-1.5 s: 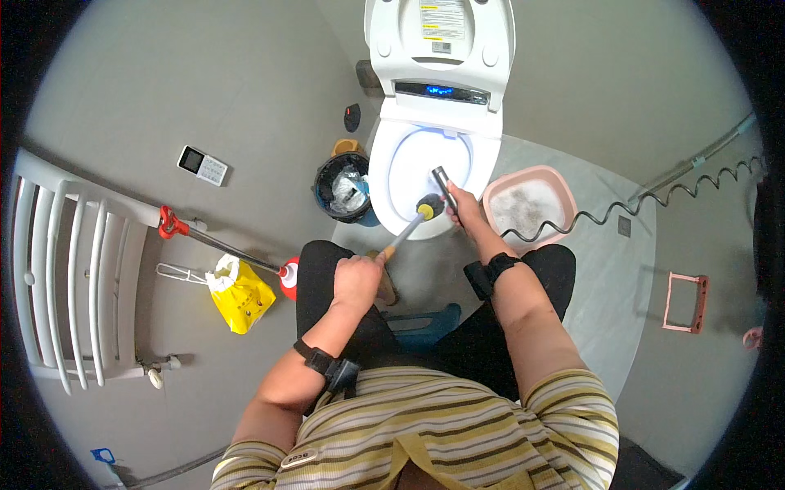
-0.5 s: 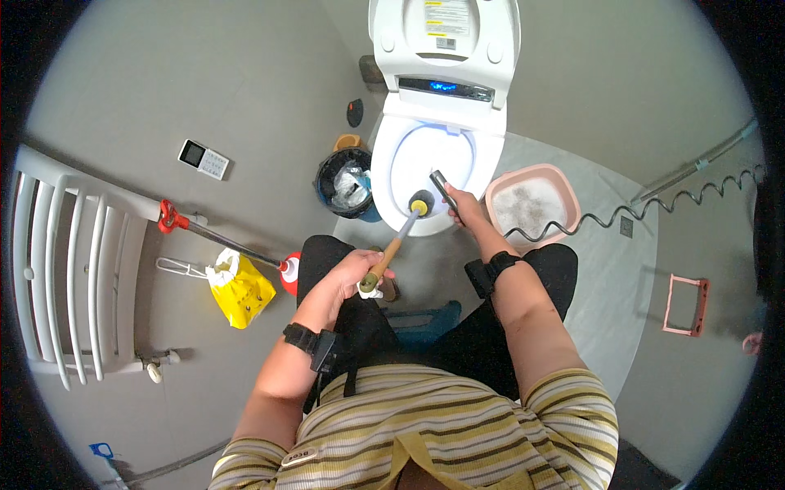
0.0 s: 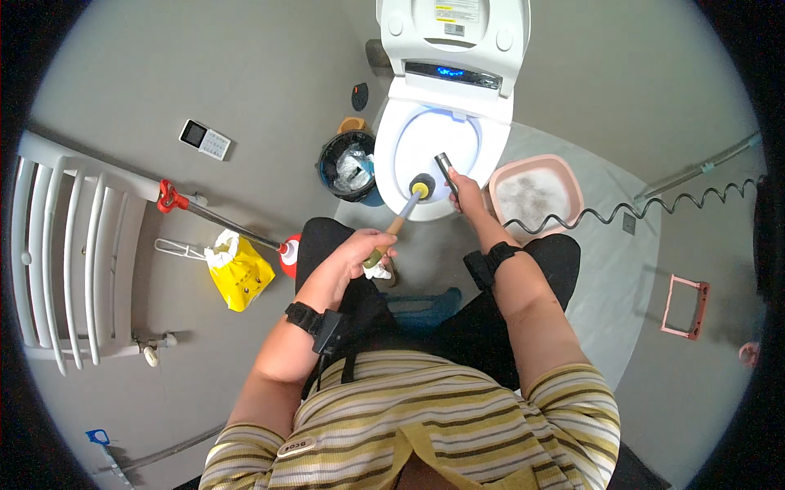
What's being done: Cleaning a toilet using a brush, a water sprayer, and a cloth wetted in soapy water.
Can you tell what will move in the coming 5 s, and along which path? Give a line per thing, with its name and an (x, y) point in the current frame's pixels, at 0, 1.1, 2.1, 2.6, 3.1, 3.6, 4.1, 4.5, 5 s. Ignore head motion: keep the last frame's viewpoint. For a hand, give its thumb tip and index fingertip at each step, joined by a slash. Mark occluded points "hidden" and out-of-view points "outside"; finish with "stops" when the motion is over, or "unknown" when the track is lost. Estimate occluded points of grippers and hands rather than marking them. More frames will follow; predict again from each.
toilet brush with wooden handle: (401, 219) (399, 221) (394, 219) (389, 217) (390, 224) (396, 227) (375, 211) (356, 162) (372, 139)
white cloth: (377, 269) (378, 270) (369, 273) (358, 270) (353, 280) hidden hidden hidden hidden
left hand: (393, 235)/(395, 241) (384, 235)/(389, 239) (373, 235)/(387, 243) (361, 235)/(385, 238) (360, 240)/(382, 246) (370, 265)/(372, 247) (353, 250)/(353, 227) (349, 206)/(340, 190) (371, 174)/(364, 162)

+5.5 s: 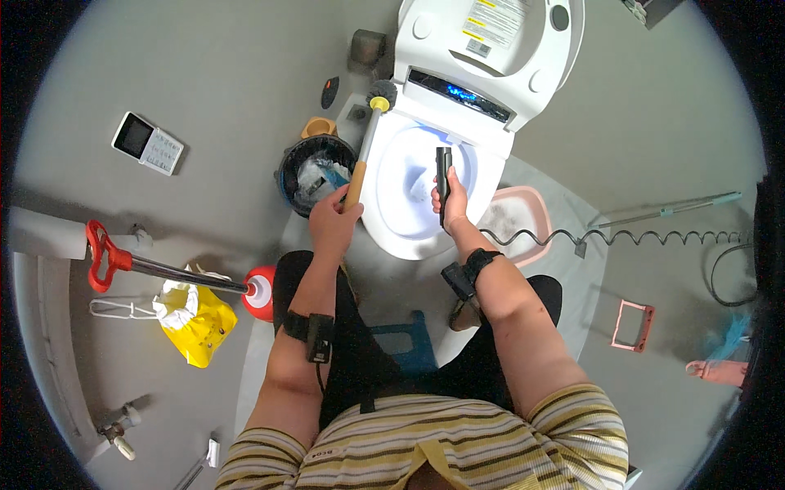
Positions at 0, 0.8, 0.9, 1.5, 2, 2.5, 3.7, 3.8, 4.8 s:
toilet brush with wooden handle: (363, 158) (360, 163) (361, 162) (373, 165) (368, 164) (362, 164) (346, 155) (347, 155) (366, 171)
handheld water sprayer with coiled hose: (443, 176) (463, 153) (471, 155) (478, 180) (467, 225) (424, 271) (419, 168) (426, 167) (494, 240)
left hand: (360, 208)/(347, 188) (359, 212)/(351, 192) (360, 211)/(352, 191) (369, 210)/(362, 190) (364, 210)/(359, 190) (358, 210)/(347, 190) (348, 197)/(339, 180) (349, 198)/(340, 180) (361, 216)/(353, 195)
right hand: (455, 167)/(437, 183) (468, 147)/(459, 161) (474, 149)/(466, 162) (480, 168)/(482, 190) (468, 221)/(471, 235) (419, 278)/(432, 266) (416, 178)/(427, 175) (424, 176)/(433, 176) (504, 232)/(490, 248)

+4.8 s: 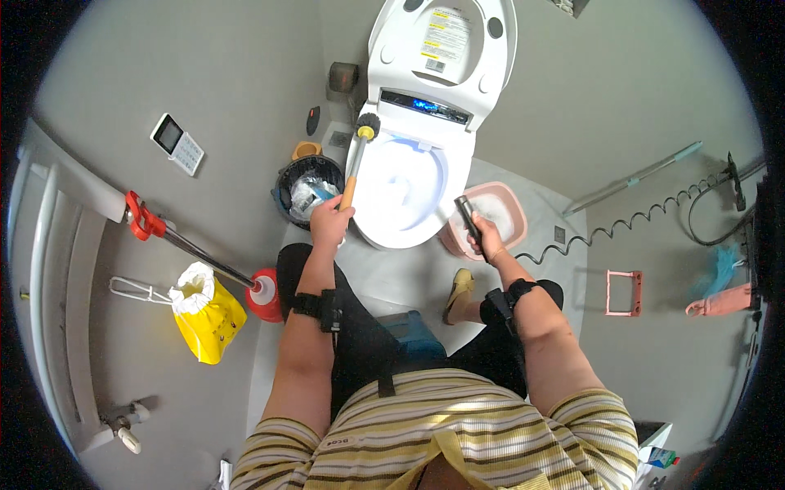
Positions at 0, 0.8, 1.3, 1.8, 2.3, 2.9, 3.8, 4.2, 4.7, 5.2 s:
toilet brush with wooden handle: (353, 174) (282, 147) (302, 128) (305, 111) stops
handheld water sprayer with coiled hose: (470, 220) (429, 185) (438, 177) (428, 166) (430, 188) (425, 183) (405, 168) (436, 55) (507, 36) (505, 46)
white cloth: hidden (235, 165) (278, 96) hidden hidden hidden hidden hidden hidden hidden
left hand: (353, 211)/(344, 197) (268, 156)/(263, 156) (293, 118)/(288, 116) (361, 166)/(350, 174) (438, 182)/(432, 196) (433, 172)/(434, 186) (413, 159)/(406, 175) (444, 45)/(434, 59) (518, 27)/(501, 39) (514, 35)/(495, 47)
right hand: (477, 211)/(468, 229) (434, 176)/(429, 197) (443, 169)/(434, 187) (435, 160)/(427, 177) (452, 175)/(445, 170) (551, 177)/(546, 160) (618, 172)/(613, 163) (657, 187)/(653, 178) (678, 192)/(674, 184) (680, 190)/(677, 182)

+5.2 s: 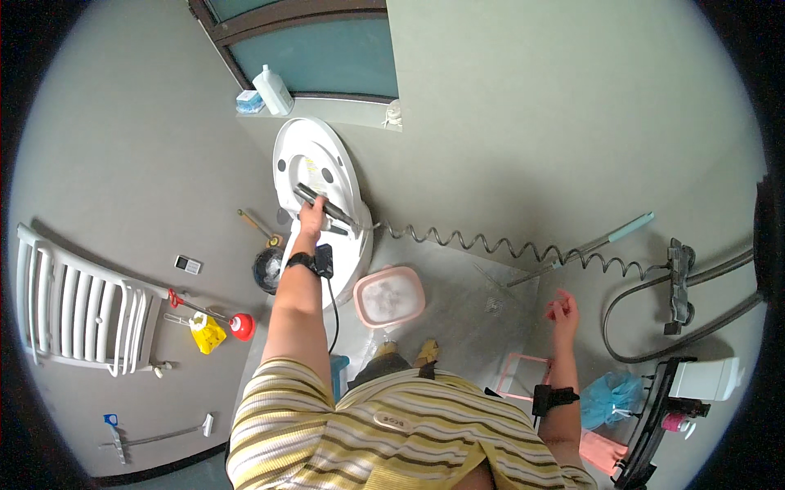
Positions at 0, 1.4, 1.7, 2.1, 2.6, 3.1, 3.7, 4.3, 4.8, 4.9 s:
handheld water sprayer with coiled hose: (321, 205) (359, 226) (488, 241) (545, 231) (571, 270) (533, 267) (556, 284) (540, 254) (533, 234) (546, 227)
white cloth: hidden hidden (466, 270) (476, 275) hidden hidden (474, 325) (515, 316) hidden hidden
left hand: (322, 197)/(321, 203) (362, 222)/(365, 226) (486, 241)/(486, 242) (508, 258)/(507, 229) (420, 269)/(424, 267) (400, 296)/(404, 296) (495, 301)/(496, 319) (527, 304)/(536, 292) (508, 312)/(524, 301) (506, 309)/(528, 296)
right hand: (556, 302)/(558, 291) (594, 231)/(606, 221) (478, 266)/(487, 253) (550, 234)/(558, 232) (613, 283)/(614, 279) (595, 293)/(598, 290) (594, 277)/(591, 278) (588, 327)/(588, 315) (521, 245)/(524, 242) (523, 243)/(528, 241)

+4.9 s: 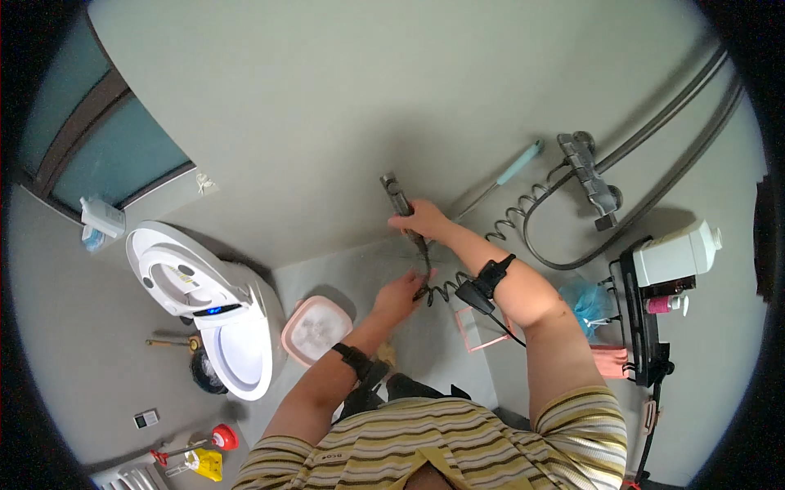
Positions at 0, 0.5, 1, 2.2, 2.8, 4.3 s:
handheld water sprayer with coiled hose: (402, 206) (554, 124) (601, 111) (595, 139) stops
white cloth: hidden hidden hidden (314, 333) (247, 373) (243, 358)
left hand: (417, 297)/(429, 272) (378, 294)/(382, 286) (373, 297)/(376, 291) (307, 324)/(306, 314) (247, 376)/(248, 371) (241, 354)/(241, 348)
right hand: (391, 229)/(397, 221) (534, 126)/(544, 135) (587, 109)/(598, 121) (356, 265)/(353, 258) (244, 375)/(246, 368) (248, 357)/(250, 356)

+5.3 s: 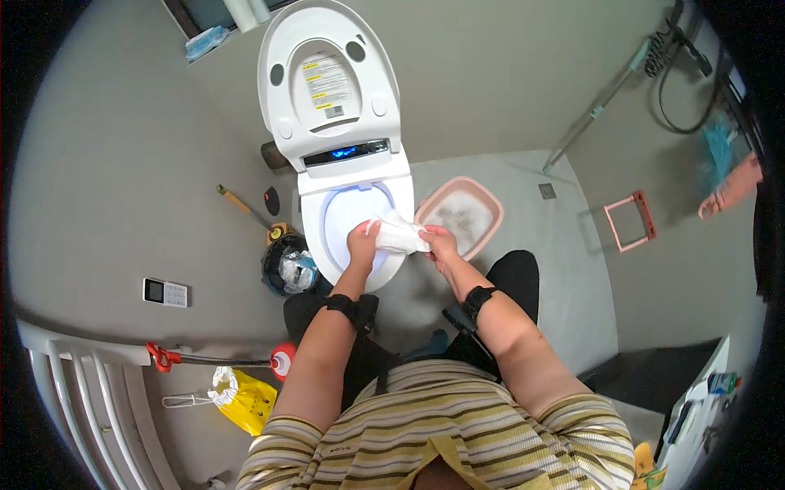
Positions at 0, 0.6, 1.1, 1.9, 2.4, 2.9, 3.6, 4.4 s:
white cloth: (400, 235) (459, 220) hidden hidden (454, 225) (455, 223) (457, 220) (435, 210)
left hand: (380, 224)/(379, 222) (394, 231)/(386, 221) (394, 245)/(388, 230) (393, 248)/(386, 233) (396, 249)/(388, 233) (398, 246)/(393, 229) (399, 245)/(390, 231) (408, 224)/(401, 221)
right hand: (418, 234)/(418, 231) (469, 241)/(484, 233) (451, 240)/(455, 217) (451, 235)/(460, 216) (456, 227)/(466, 220) (453, 236)/(457, 235) (465, 200)/(462, 209) (440, 193)/(432, 188)

